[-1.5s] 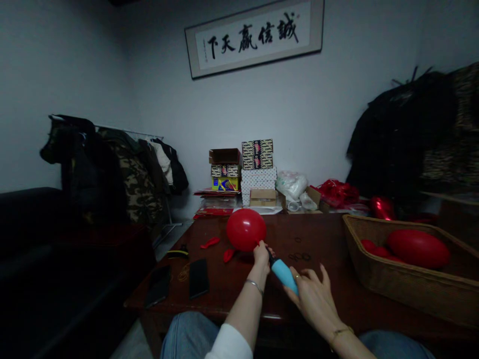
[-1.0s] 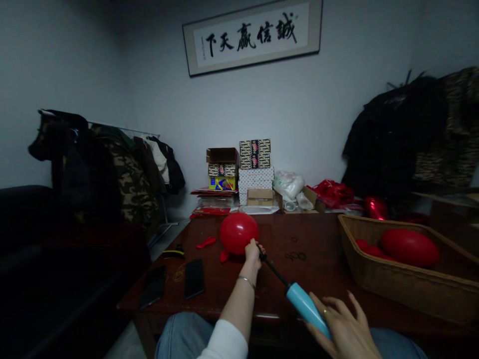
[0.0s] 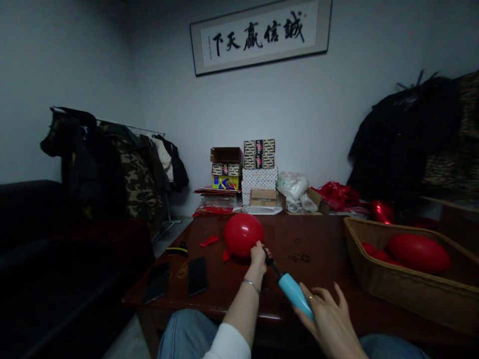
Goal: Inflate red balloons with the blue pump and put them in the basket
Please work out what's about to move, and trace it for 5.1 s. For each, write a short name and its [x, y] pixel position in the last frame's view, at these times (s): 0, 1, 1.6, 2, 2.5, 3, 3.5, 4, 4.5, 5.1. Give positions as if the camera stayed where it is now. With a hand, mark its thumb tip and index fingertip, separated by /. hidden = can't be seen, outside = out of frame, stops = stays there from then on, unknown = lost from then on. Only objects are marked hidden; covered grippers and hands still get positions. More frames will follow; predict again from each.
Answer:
blue hand pump: [293, 290] [285, 278] [306, 308] [288, 280] [302, 299] [301, 301] [288, 286] [296, 295] [319, 301] [328, 274]
left hand: [260, 241]/[263, 245] [262, 240]/[265, 246] [258, 238]/[260, 244] [263, 241]/[267, 248] [261, 238]/[264, 243] [259, 236]/[264, 245] [262, 244]/[266, 249] [266, 245]/[266, 248] [259, 242]/[260, 247] [261, 253]/[263, 259]
right hand: [300, 307]/[299, 285] [291, 290]/[290, 274] [314, 328]/[312, 305] [294, 292]/[294, 276] [310, 320]/[309, 295] [309, 319]/[307, 296] [292, 299]/[293, 282] [301, 310]/[302, 291] [325, 317]/[327, 300] [326, 284]/[337, 278]

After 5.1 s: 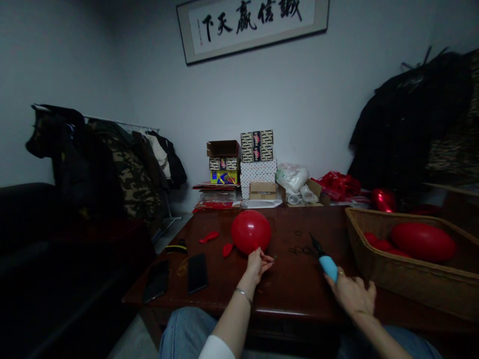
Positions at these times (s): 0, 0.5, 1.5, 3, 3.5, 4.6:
red balloon: [251, 231] [252, 234] [251, 235] [244, 238] [260, 231] [259, 243]
blue hand pump: [329, 267] [329, 269] [334, 277] stops
left hand: [260, 248]/[262, 254] [255, 255]/[256, 265] [253, 257]/[252, 270] [262, 257]/[265, 266] [265, 258]/[267, 265] [274, 268]/[279, 280]
right hand: [327, 277]/[338, 271] [327, 276]/[340, 268] [279, 259]/[279, 256] [267, 258]/[265, 263] [269, 259]/[268, 263] [280, 263]/[278, 253]

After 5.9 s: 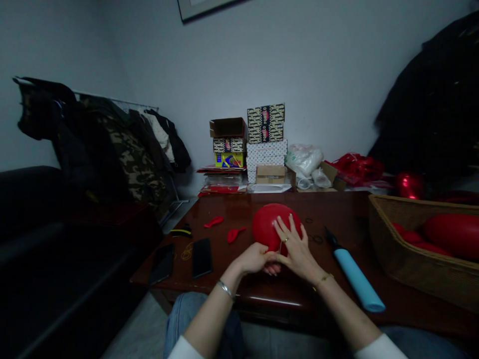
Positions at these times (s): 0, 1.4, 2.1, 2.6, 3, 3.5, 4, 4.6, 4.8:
red balloon: [274, 228] [264, 238] [265, 232] [260, 238] [263, 235] [259, 242] [259, 243] [260, 240] [263, 248]
left hand: [282, 255]/[281, 269] [262, 234]/[264, 225] [261, 233]/[264, 224] [263, 235]/[266, 228] [259, 230]/[261, 222] [261, 231]/[260, 224] [261, 228]/[260, 224] [261, 229]/[264, 225] [261, 229]/[263, 226]
right hand: [275, 252]/[277, 224] [270, 241]/[273, 220] [273, 239]/[274, 223] [263, 245]/[270, 220] [270, 243]/[273, 223] [258, 250]/[268, 222] [256, 246]/[270, 221] [265, 239]/[262, 220] [261, 236]/[260, 221]

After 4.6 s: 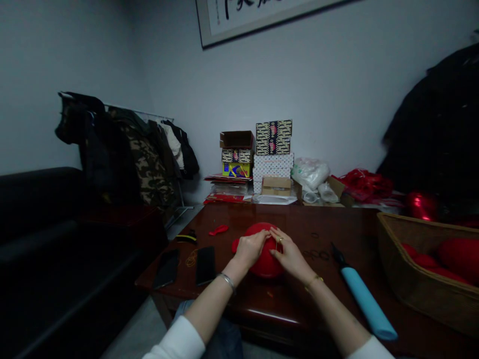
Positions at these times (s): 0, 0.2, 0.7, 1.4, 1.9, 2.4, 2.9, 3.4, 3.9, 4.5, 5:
red balloon: [265, 250] [268, 259] [269, 256] [272, 258] [274, 260] [270, 259] [265, 265] [267, 263] [275, 263] [276, 265] [275, 269]
left hand: [266, 239]/[269, 235] [267, 239]/[269, 237] [264, 242]/[268, 239] [264, 250]/[275, 250] [266, 253]/[272, 252] [262, 252]/[256, 252] [253, 237]/[255, 228] [271, 247]/[271, 240] [275, 254]/[276, 254] [270, 246]/[271, 246] [272, 241]/[268, 239]
right hand: [270, 250]/[267, 230] [266, 247]/[266, 231] [266, 242]/[261, 240] [272, 249]/[263, 249] [266, 252]/[262, 254] [267, 250]/[266, 256] [267, 246]/[264, 245] [267, 250]/[262, 243] [273, 246]/[264, 236] [280, 243]/[277, 248] [278, 247]/[273, 250]

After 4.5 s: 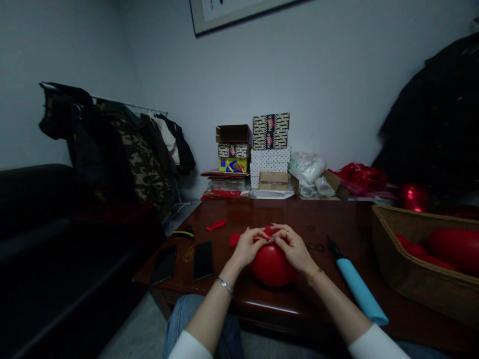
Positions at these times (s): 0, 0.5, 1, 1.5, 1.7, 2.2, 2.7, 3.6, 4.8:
red balloon: [273, 258] [272, 263] [271, 257] [267, 255] [266, 256] [264, 257] [260, 258] stops
left hand: [267, 240]/[268, 240] [269, 235]/[265, 233] [262, 230]/[262, 228] [260, 229]/[258, 231] [264, 232]/[261, 234] [265, 238]/[268, 239] [260, 243]/[261, 242] [259, 249]/[261, 247] [258, 245]/[256, 242]
right hand: [277, 237]/[274, 242] [275, 241]/[270, 244] [270, 239]/[265, 242] [268, 231]/[267, 222] [260, 241]/[259, 230] [260, 240]/[258, 238] [256, 244]/[259, 246] [253, 249]/[254, 247] [256, 250]/[256, 251]

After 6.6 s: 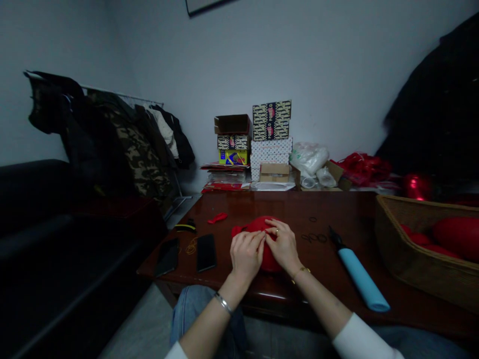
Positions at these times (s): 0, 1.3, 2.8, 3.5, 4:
red balloon: [266, 243] [264, 242] [263, 235] [294, 224] [332, 215]
left hand: [262, 241]/[266, 234] [254, 235]/[253, 232] [248, 227]/[250, 217] [278, 213]/[279, 204] [314, 202]/[314, 193]
right hand: [266, 233]/[264, 234] [268, 238]/[262, 235] [267, 255]/[280, 221] [296, 244]/[313, 209] [331, 234]/[359, 201]

